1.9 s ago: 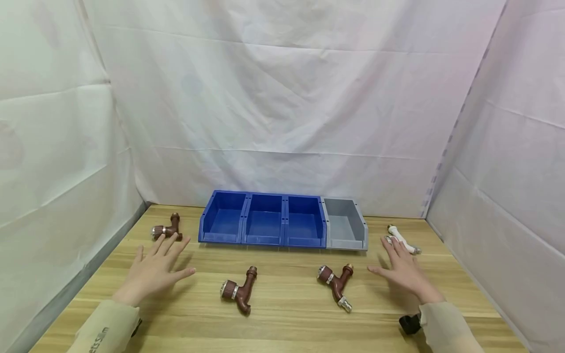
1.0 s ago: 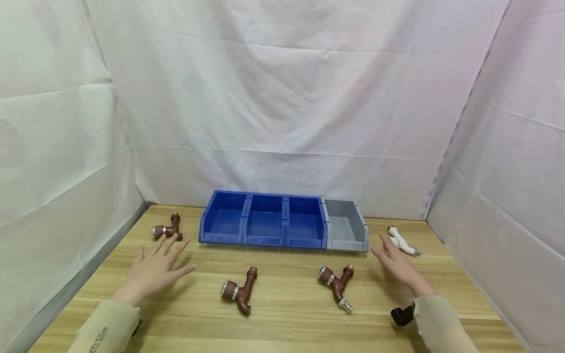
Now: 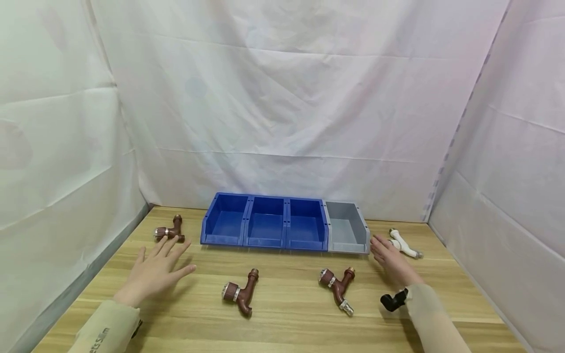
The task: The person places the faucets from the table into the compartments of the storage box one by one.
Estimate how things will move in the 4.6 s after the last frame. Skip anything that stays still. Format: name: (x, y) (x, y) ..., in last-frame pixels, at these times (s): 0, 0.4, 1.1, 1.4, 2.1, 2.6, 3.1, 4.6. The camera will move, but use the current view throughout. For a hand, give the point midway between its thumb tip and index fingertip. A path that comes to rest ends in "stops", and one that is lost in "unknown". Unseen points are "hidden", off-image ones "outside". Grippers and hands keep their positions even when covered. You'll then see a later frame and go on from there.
left hand: (190, 255) (190, 255) (190, 253) (192, 252) (189, 252) (189, 253) (187, 251) (177, 247)

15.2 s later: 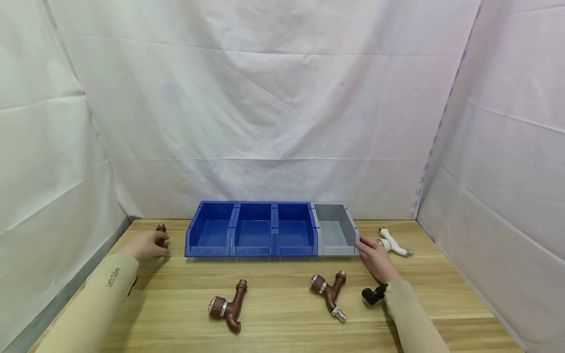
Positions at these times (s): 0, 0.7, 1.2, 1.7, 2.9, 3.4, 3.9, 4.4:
brown faucet with chrome-trimmed knob: (161, 239) (157, 238) (155, 235) (156, 233) (157, 228) (158, 225) (160, 224) (164, 220)
left hand: (166, 248) (163, 247) (162, 244) (163, 243) (165, 239) (166, 234) (167, 233) (171, 229)

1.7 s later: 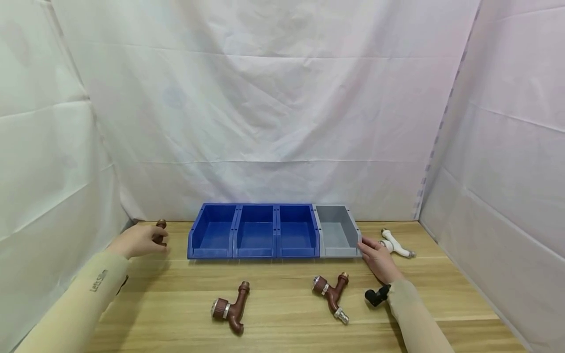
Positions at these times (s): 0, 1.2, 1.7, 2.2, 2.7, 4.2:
brown faucet with chrome-trimmed knob: (159, 235) (160, 230) (161, 227) (163, 226) (167, 222) (180, 215)
left hand: (166, 245) (168, 241) (169, 236) (170, 235) (174, 231) (187, 225)

